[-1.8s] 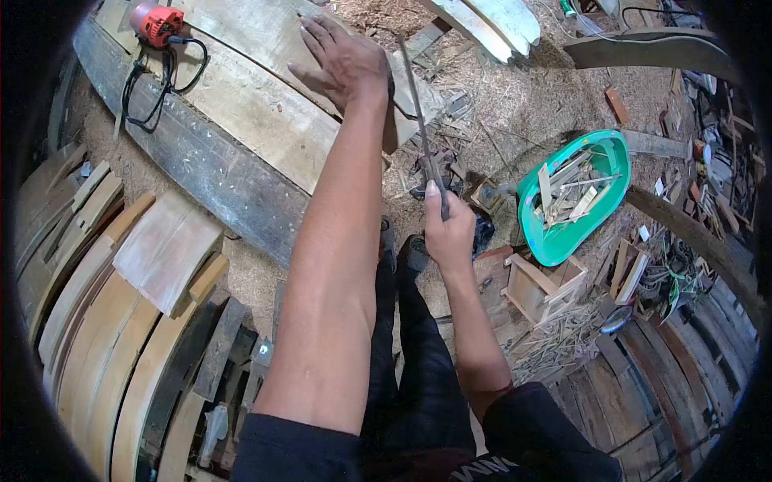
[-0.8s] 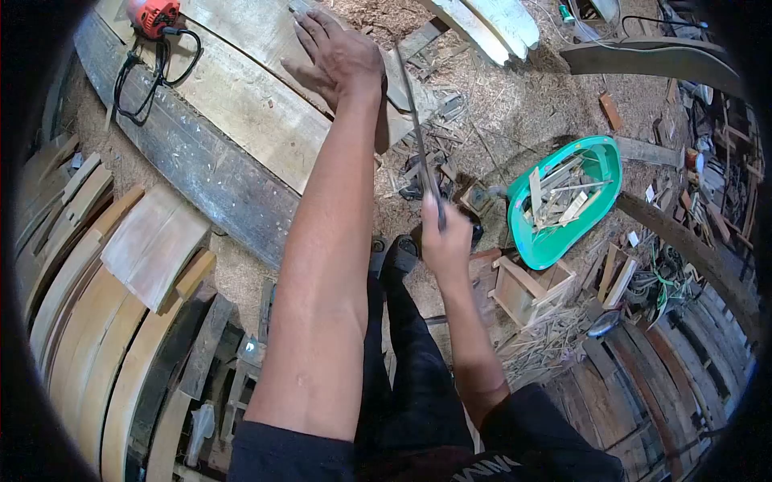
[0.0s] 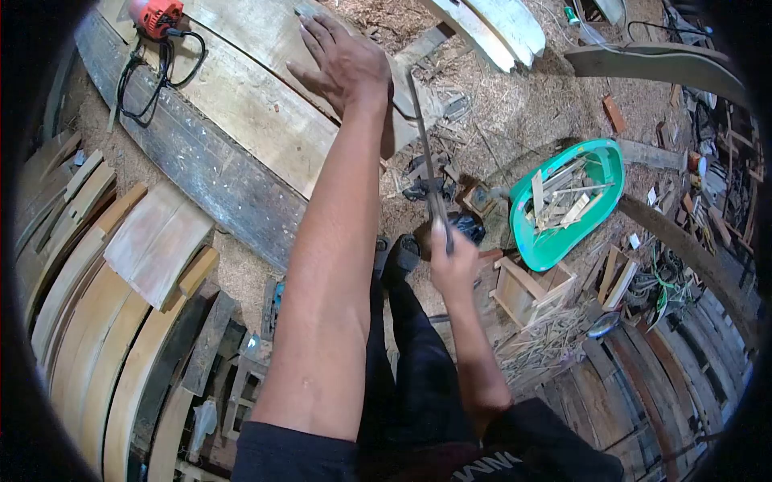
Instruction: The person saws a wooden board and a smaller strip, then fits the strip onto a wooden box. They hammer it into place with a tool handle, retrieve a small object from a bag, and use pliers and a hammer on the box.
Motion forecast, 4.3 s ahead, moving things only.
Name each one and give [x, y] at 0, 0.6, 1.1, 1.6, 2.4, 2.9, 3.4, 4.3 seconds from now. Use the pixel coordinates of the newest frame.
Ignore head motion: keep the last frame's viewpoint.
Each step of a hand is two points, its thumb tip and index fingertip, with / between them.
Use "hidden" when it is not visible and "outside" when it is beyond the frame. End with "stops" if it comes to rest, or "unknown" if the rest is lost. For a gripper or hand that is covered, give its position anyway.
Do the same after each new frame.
hand saw with dark handle: [429, 163] [428, 154] [435, 139] [439, 153] [438, 154] [438, 141] [440, 177] [438, 147]
pale wooden strip: [365, 63] [367, 69] [385, 63] stops
left hand: [355, 32]/[316, 12] [360, 38]/[320, 18] [376, 35]/[344, 8] [378, 34]/[345, 8] [373, 31]/[343, 7] stops
right hand: [434, 221]/[434, 238] [435, 213]/[436, 226] [437, 197]/[437, 219] [442, 212]/[441, 229] [443, 210]/[442, 228] [444, 202]/[445, 220] [444, 232]/[440, 249] [442, 205]/[442, 224]

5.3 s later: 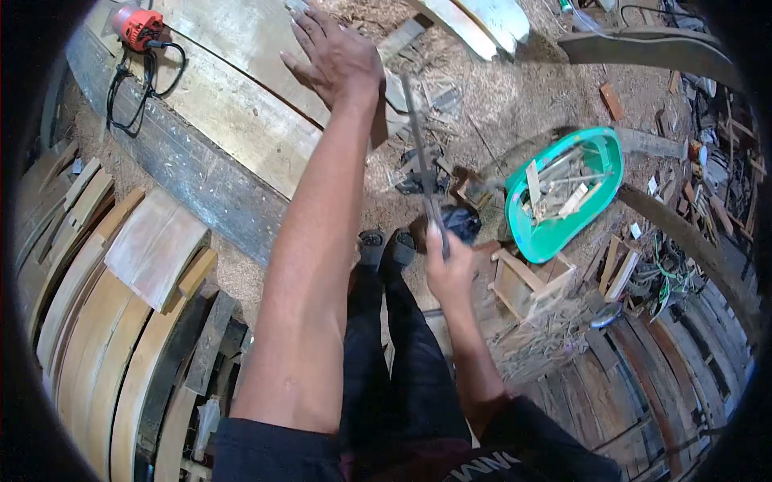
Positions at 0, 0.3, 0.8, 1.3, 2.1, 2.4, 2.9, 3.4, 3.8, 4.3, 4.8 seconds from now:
hand saw with dark handle: [425, 169] [423, 168] [418, 129] [424, 164] [418, 159] [419, 166] [421, 175] [420, 148] [421, 154] [421, 183] [425, 185]
pale wooden strip: [355, 55] [355, 55] [354, 57] [353, 54] [362, 73] stops
left hand: [345, 25]/[310, 6] [346, 28]/[311, 7] [343, 27]/[308, 8] [342, 22]/[306, 3] [356, 43]/[318, 19] [355, 43]/[320, 19] [356, 42]/[317, 21] [351, 40]/[313, 19] [344, 44]/[312, 27] [346, 42]/[312, 22] [343, 38]/[309, 20]
right hand: [429, 217]/[427, 233] [431, 226]/[430, 243] [429, 195]/[431, 217] [433, 222]/[431, 241] [424, 217]/[424, 235] [423, 219]/[421, 236] [427, 230]/[426, 249] [428, 205]/[430, 226] [427, 213]/[425, 228] [426, 241]/[427, 253] [431, 241]/[429, 260]

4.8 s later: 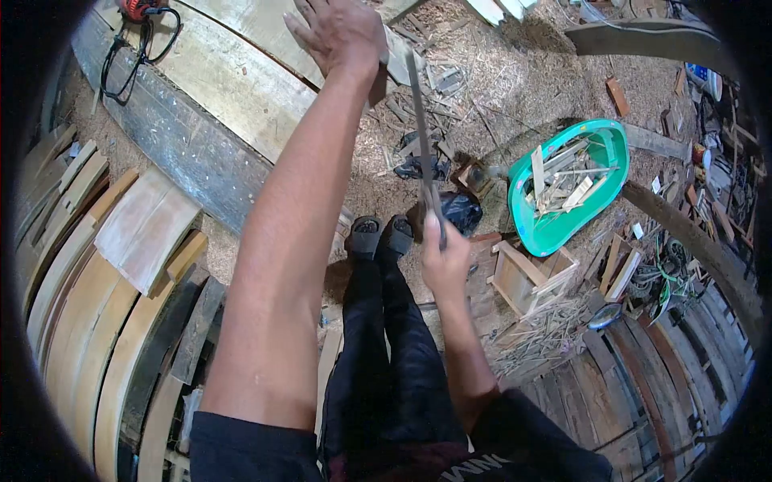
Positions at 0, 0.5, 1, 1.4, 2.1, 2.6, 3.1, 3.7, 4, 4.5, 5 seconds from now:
hand saw with dark handle: [425, 151] [420, 113] [424, 157] [428, 144] [425, 137] [420, 122] [427, 135] [427, 146] [424, 143] [420, 94] [427, 136]
right hand: [430, 213]/[427, 236] [427, 181]/[423, 202] [426, 209]/[425, 225] [433, 209]/[431, 231] [430, 202]/[429, 221] [424, 187]/[422, 206] [428, 196]/[425, 218] [431, 207]/[428, 229] [429, 198]/[426, 218] [426, 166]/[425, 190] [433, 207]/[430, 225]

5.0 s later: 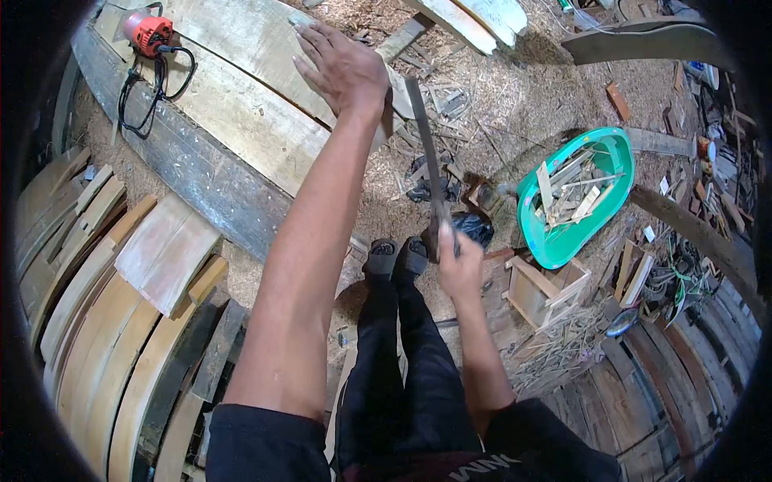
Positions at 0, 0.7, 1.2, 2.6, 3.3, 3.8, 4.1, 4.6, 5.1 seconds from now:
hand saw with dark handle: [433, 167] [448, 167] [453, 157] hidden hidden outside [552, 466] [535, 367] [545, 348]
pale wooden strip: [359, 64] [355, 63] [353, 95] hidden outside outside outside [513, 363] [526, 332]
left hand: [353, 41]/[314, 22] [350, 39]/[313, 21] [349, 69]/[311, 42] unknown
right hand: [441, 233]/[440, 249] [459, 227]/[456, 252] [432, 174]/[432, 180] unknown

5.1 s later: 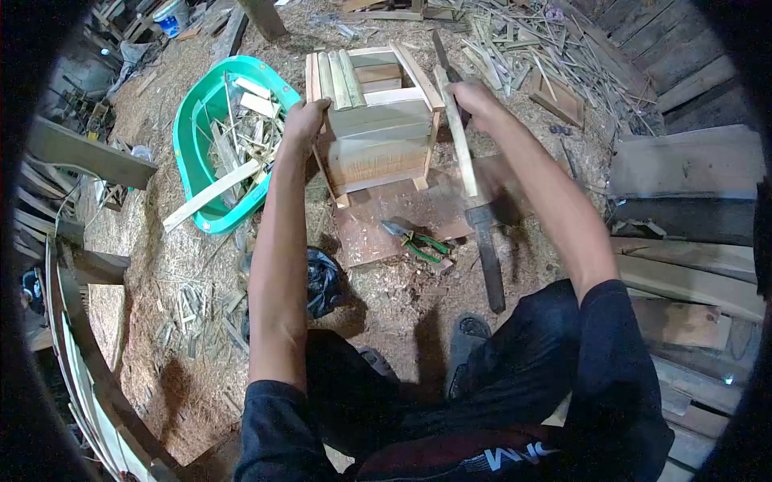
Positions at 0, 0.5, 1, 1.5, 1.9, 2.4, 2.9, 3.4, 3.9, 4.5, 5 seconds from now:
hand saw with dark handle: [451, 75] [462, 133] [480, 116] [358, 70] [439, 70] [476, 180] [483, 218] stops
pale wooden strip: [457, 130] [475, 183] [464, 140] [379, 141] [390, 156] [391, 150] [384, 148] [377, 142] [376, 145] [380, 137] [379, 149]
small slatted wooden box: [373, 118] [382, 148] [382, 166] [383, 163] [388, 166] [393, 164] [389, 164] [383, 166] stops
left hand: [331, 94]/[326, 103] [330, 152]/[330, 152] [343, 201]/[338, 199] [345, 199]/[334, 188] [369, 197]/[379, 160] [414, 200]/[395, 148] [408, 201]/[379, 148] [395, 208]/[377, 157] [395, 212]/[378, 159] [391, 210]/[380, 174] [381, 213]/[380, 202]
right hand: [447, 85]/[448, 92] [460, 135]/[462, 140] [460, 76]/[460, 90] [372, 90]/[383, 87] [440, 73]/[450, 83] [464, 206]/[469, 205] [425, 101]/[426, 98] [372, 133]/[379, 143] [374, 134]/[376, 140] [377, 128]/[375, 135] [375, 135]/[377, 142]

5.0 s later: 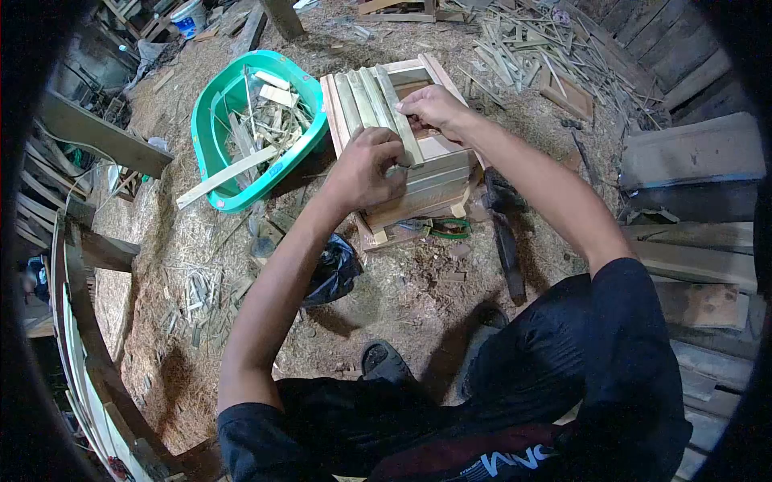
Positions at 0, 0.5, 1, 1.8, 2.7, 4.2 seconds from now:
pale wooden strip: [399, 116] [396, 115] [394, 113] [397, 113] [396, 114] [456, 52]
small slatted wooden box: [402, 142] [402, 142] [402, 142] [402, 142] [402, 142] [407, 85]
left hand: [402, 173]/[401, 162] [413, 172]/[405, 148] [415, 168]/[408, 150] [397, 179]/[408, 151] [401, 178]/[406, 153] [368, 79]/[371, 79]
right hand: [395, 107]/[397, 115] [392, 107]/[395, 115] [392, 107]/[395, 113] [392, 107]/[396, 103] [393, 114]/[402, 124] [460, 53]/[462, 59]

